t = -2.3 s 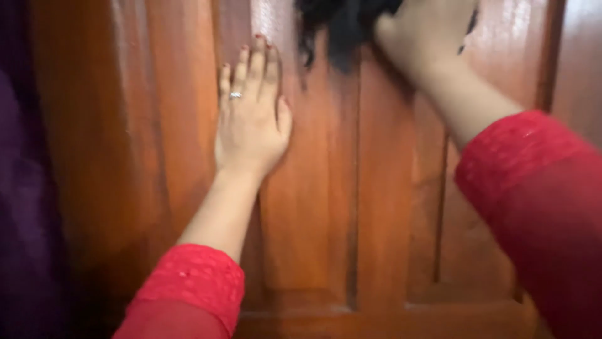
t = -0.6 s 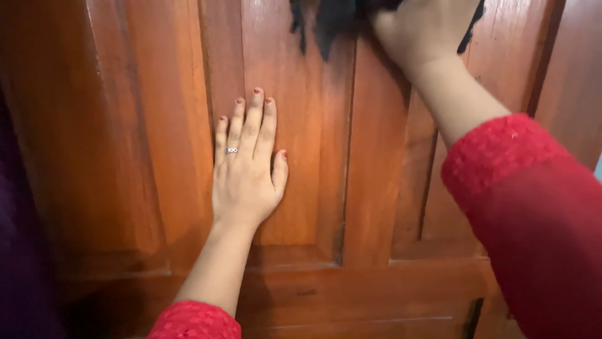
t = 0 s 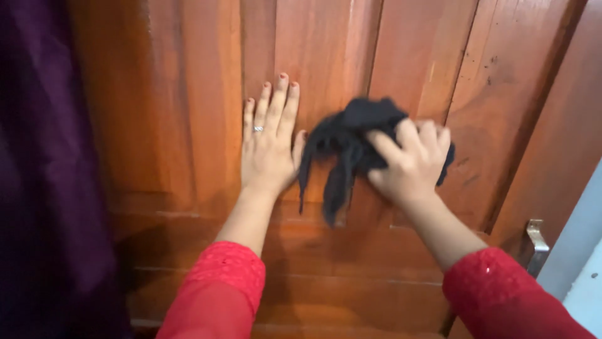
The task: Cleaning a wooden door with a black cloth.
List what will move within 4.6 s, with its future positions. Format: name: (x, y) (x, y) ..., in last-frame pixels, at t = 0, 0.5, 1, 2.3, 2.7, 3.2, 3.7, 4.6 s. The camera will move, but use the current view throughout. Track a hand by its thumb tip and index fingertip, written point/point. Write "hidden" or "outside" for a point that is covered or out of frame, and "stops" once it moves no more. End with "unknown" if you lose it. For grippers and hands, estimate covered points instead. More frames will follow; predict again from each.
black cloth: (367, 139) (361, 144) hidden (425, 31) (434, 66) (422, 140) outside outside
left hand: (302, 133)/(292, 85) (291, 163)/(278, 116) (291, 167)/(278, 122) (373, 102)/(374, 56) (364, 77)/(394, 16) (392, 78)/(390, 18) (364, 90)/(351, 34) outside
right hand: (374, 151)/(369, 133) (369, 154)/(355, 136) unknown

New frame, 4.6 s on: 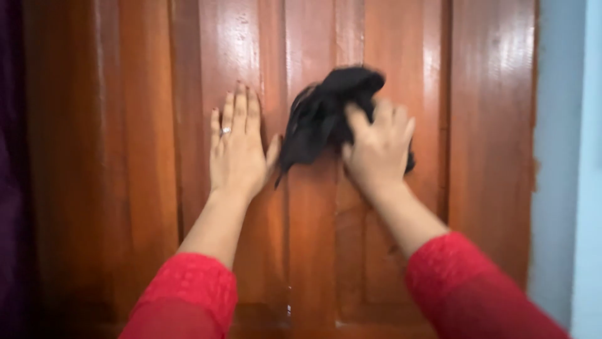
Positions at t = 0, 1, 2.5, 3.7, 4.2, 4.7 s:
black cloth: (339, 115) (365, 160) (355, 193) (341, 175) (357, 166) (347, 115)
left hand: (278, 142)/(251, 91) (277, 101)/(259, 61) (298, 115)/(292, 71) (276, 176)/(276, 137) (271, 186)/(272, 142) (269, 191)/(270, 150)
right hand: (350, 141)/(349, 106) (377, 168)/(374, 148) (362, 196)/(348, 185) (332, 193)/(334, 184) (358, 183)/(354, 182) (326, 115)/(326, 109)

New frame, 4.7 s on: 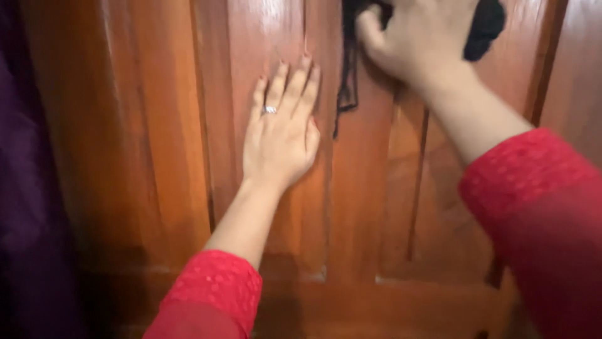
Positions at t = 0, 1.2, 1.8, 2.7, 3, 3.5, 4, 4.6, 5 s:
black cloth: (414, 21) (421, 2) (352, 179) (379, 62) (387, 27) (371, 184) (409, 81) (393, 235) (430, 161)
left hand: (310, 119)/(313, 67) (314, 135)/(317, 80) (313, 131)/(311, 73) (288, 137)/(271, 81) (282, 136)/(265, 79) (281, 132)/(265, 75) (319, 182)/(308, 130) (335, 178)/(323, 121) (336, 194)/(328, 138)
right hand: (386, 21)/(386, 12) outside (363, 195)/(379, 161) unknown

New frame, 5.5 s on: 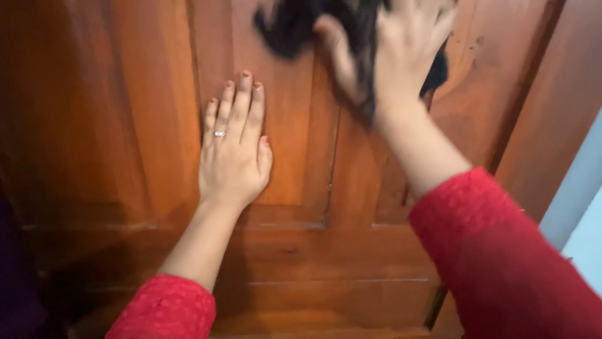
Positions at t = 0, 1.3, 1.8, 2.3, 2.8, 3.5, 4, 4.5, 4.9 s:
black cloth: (343, 28) (346, 124) (352, 159) (383, 76) (352, 218) (364, 145) (389, 218) (395, 211) (384, 128)
left hand: (263, 139)/(255, 85) (261, 160)/(249, 106) (265, 165)/(254, 114) (274, 173)/(262, 123) (274, 173)/(265, 121) (274, 180)/(264, 130) (283, 194)/(271, 140) (284, 201)/(272, 148) (317, 240)/(280, 155)
right hand: (325, 35)/(350, 5) (355, 133)/(354, 113) (348, 157)/(347, 134) (383, 58)/(400, 37) (355, 213)/(353, 194) (371, 145)/(372, 126) (381, 227)/(372, 206) (386, 217)/(396, 202) (400, 138)/(389, 120)

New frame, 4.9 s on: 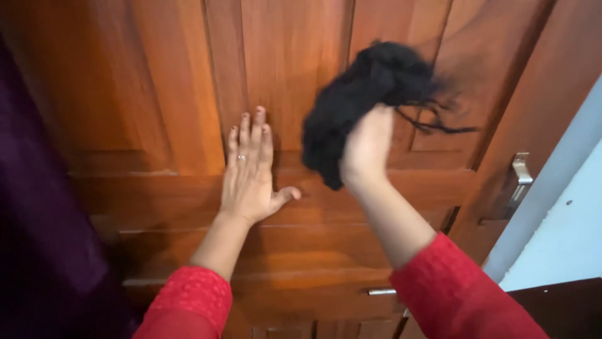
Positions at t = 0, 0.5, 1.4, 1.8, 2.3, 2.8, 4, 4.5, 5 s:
black cloth: (362, 99) (260, 35) (249, 112) (252, 122) (227, 63) (250, 157) (300, 166) (306, 176) (309, 198)
left hand: (308, 195)/(274, 124) (249, 59)/(236, 28) (275, 128)/(289, 117) (271, 145)/(287, 119) (254, 76)/(261, 36) (265, 185)/(273, 160) (325, 198)/(324, 170) (336, 188)/(348, 167) (322, 208)/(334, 184)
right hand: (375, 108)/(367, 91) (353, 108)/(368, 65) (350, 113)/(359, 71) (348, 118)/(360, 77) (350, 126)/(360, 87) (351, 119)/(362, 79) (352, 159)/(362, 126) (357, 165)/(363, 134) (357, 173)/(362, 143)

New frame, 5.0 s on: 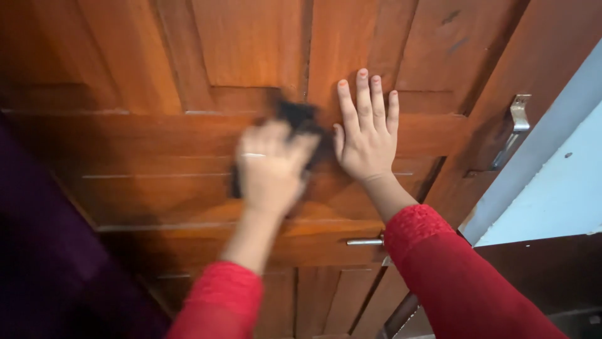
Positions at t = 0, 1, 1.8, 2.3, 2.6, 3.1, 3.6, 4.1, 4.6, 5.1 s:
black cloth: (282, 151) (239, 136) (238, 140) (274, 145) (176, 148) (247, 140) (280, 141) (228, 147) (173, 149) (251, 163)
left hand: (298, 162)/(310, 134) (259, 150)/(269, 116) (259, 149)/(264, 124) (299, 144)/(311, 126) (204, 147)/(199, 130) (271, 146)/(286, 132) (303, 143)/(308, 123) (264, 154)/(250, 105) (207, 157)/(191, 116) (270, 171)/(276, 160)
right hand: (339, 120)/(346, 82) (339, 123)/(346, 82) (344, 125)/(353, 87) (341, 124)/(351, 87) (340, 127)/(350, 90) (341, 129)/(351, 92) (340, 130)/(348, 91) (338, 132)/(345, 94) stops

